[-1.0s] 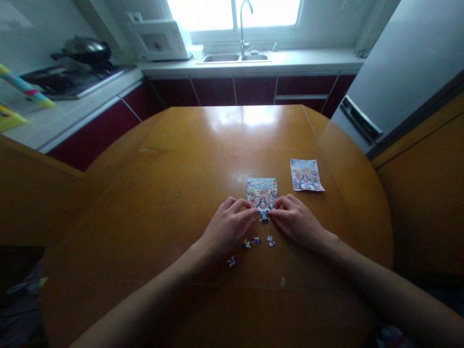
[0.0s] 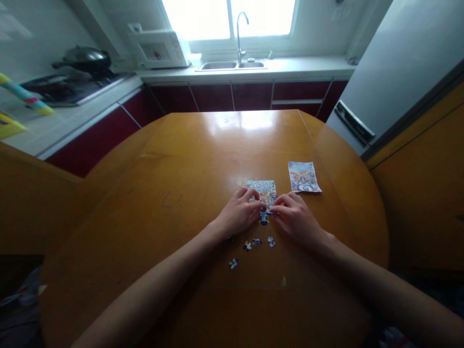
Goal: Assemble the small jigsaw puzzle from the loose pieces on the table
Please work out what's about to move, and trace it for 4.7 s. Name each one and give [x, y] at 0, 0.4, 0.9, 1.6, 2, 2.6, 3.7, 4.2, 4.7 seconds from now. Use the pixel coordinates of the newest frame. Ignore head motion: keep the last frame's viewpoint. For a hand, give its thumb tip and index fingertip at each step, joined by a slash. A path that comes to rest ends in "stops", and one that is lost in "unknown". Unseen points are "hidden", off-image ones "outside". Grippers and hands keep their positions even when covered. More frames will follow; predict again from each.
pink and white puzzle piece: [243, 221] [243, 221] [243, 221] [261, 225] [284, 219] [275, 213] stops
left hand: [260, 210]/[266, 208] [249, 197]/[259, 196] [236, 218]/[236, 216] [258, 228]/[261, 226] [274, 212]/[277, 211] [263, 213]/[276, 214] [263, 213]/[275, 213] [265, 212]/[276, 213] [266, 220]/[278, 214]
right hand: [274, 214]/[269, 215] [272, 222]/[266, 226] [278, 215]/[267, 218] [270, 229]/[266, 229] [290, 223]/[283, 224] [281, 219]/[276, 219] [278, 221]/[275, 221] [283, 217]/[277, 219] [283, 216]/[277, 218]

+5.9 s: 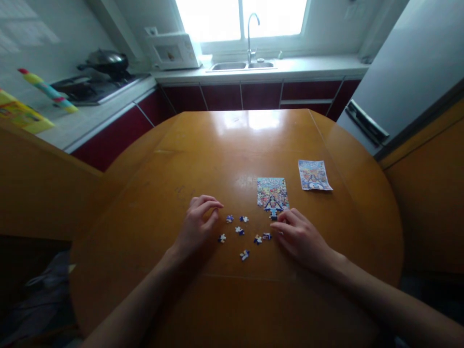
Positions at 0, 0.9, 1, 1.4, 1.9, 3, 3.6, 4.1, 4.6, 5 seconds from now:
purple and pink puzzle piece: [267, 236] [269, 237] [277, 229] [287, 216] stops
white and navy puzzle piece: [239, 230] [239, 230] [239, 230] [239, 230] [239, 230] [239, 230] [239, 230] [242, 232] [245, 231] [264, 231]
left hand: [217, 209]/[222, 210] [218, 210]/[224, 211] [218, 210]/[224, 210] [220, 209]/[225, 210] [219, 209]/[224, 210] [220, 210]/[225, 211] [224, 215]/[229, 215] [238, 231]/[240, 232] [242, 231]/[240, 235] [261, 232]/[261, 231]
right hand: [279, 230]/[272, 231] [275, 233]/[275, 239] [284, 226]/[282, 231] [293, 217]/[288, 220] [291, 220]/[288, 220] [291, 218]/[286, 215] [290, 220]/[287, 224] [300, 209]/[296, 205] [294, 217]/[290, 216] [281, 236]/[280, 235]

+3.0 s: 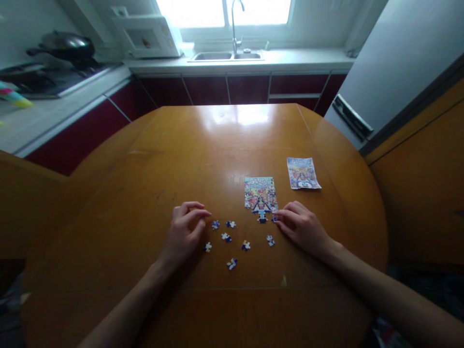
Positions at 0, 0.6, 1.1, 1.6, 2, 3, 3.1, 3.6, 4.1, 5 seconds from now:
white and navy puzzle piece: [226, 237] [226, 237] [228, 239] [232, 238] [252, 237] [267, 215] [266, 214] [266, 214] [266, 214] [255, 212]
left hand: [204, 217]/[210, 217] [209, 223]/[214, 222] [224, 239]/[227, 240] [228, 239]/[226, 243] [249, 239]/[248, 239] [235, 210]/[240, 210] [234, 210]/[239, 210] [235, 210]/[239, 210] [235, 209]/[239, 209] [254, 212]/[256, 213]
right hand: [280, 221]/[275, 218] [279, 223]/[276, 227] [289, 211]/[285, 207] [283, 221]/[279, 219] [270, 242]/[268, 242] [272, 216]/[269, 221] [272, 217]/[268, 221] [272, 217]/[269, 222] [272, 216]/[269, 221] [271, 219]/[265, 219]

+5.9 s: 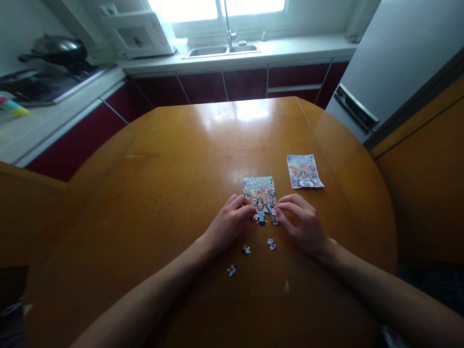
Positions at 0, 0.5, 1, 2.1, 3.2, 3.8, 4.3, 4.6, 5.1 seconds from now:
white and navy puzzle piece: hidden hidden hidden [231, 231] [260, 211] [266, 217] stops
left hand: [253, 214]/[257, 216] [252, 220]/[259, 220] [239, 214]/[255, 218] [230, 229]/[230, 231] [261, 214]/[263, 213] [259, 219]/[267, 218] [257, 223]/[269, 220] [256, 221]/[269, 220] [255, 217]/[268, 220]
right hand: [278, 211]/[275, 213] [271, 221]/[261, 222] [273, 220]/[260, 221] [276, 216]/[270, 218] [273, 217]/[269, 220] [272, 219]/[270, 222] [275, 221]/[272, 223] stops

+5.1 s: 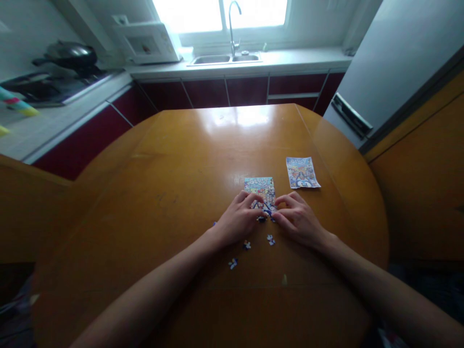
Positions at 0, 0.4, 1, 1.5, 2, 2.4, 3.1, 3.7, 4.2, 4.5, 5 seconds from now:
cream, orange and navy puzzle piece: [246, 245] [246, 245] [246, 245] [249, 247] [253, 242] [272, 218] [269, 219] stops
cream and dark blue puzzle piece: hidden [210, 247] [210, 247] [210, 247] [210, 247] [210, 247] [210, 247] [210, 247] [208, 247] [214, 246] [254, 220]
left hand: [255, 214]/[268, 217] [251, 206]/[264, 209] [213, 223]/[216, 223] [209, 221]/[213, 221] [209, 221]/[213, 221] [210, 222]/[214, 222] [210, 222]/[214, 222] [203, 222]/[207, 219] [203, 250]/[210, 245] [213, 249]/[213, 249] [254, 222]/[256, 220]
right hand: [275, 214]/[272, 220] [287, 200]/[279, 210] [270, 223]/[267, 224] [252, 245]/[248, 248] [255, 246]/[258, 248] [276, 221]/[275, 221] [272, 220]/[271, 222] [283, 206]/[280, 209] [286, 208]/[283, 212] [285, 209]/[283, 213] [283, 212]/[280, 216]

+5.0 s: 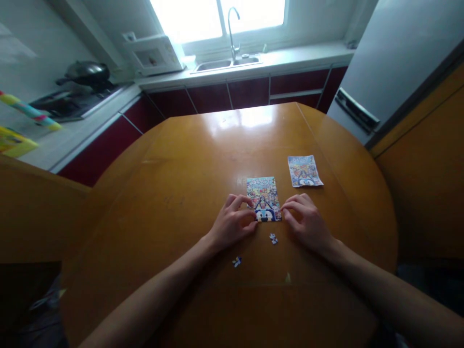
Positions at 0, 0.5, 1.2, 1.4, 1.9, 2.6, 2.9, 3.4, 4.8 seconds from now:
pale blue and white puzzle piece: [273, 238] [273, 238] [273, 238] [273, 238] [273, 238] [273, 238] [273, 238] [261, 225] [250, 211]
left hand: [256, 221]/[258, 219] [256, 222]/[258, 223] [247, 221]/[259, 221] [247, 221]/[260, 221] [247, 219]/[259, 220] [244, 216]/[258, 213] [234, 209]/[243, 210] [263, 235]/[261, 226] [248, 210]/[249, 211]
right hand: [285, 211]/[282, 214] [283, 211]/[281, 215] [284, 211]/[282, 215] [283, 211]/[281, 215] [284, 210]/[282, 215] [284, 221]/[272, 219] [276, 240]/[274, 237] [262, 226]/[264, 224] [269, 218]/[267, 221]

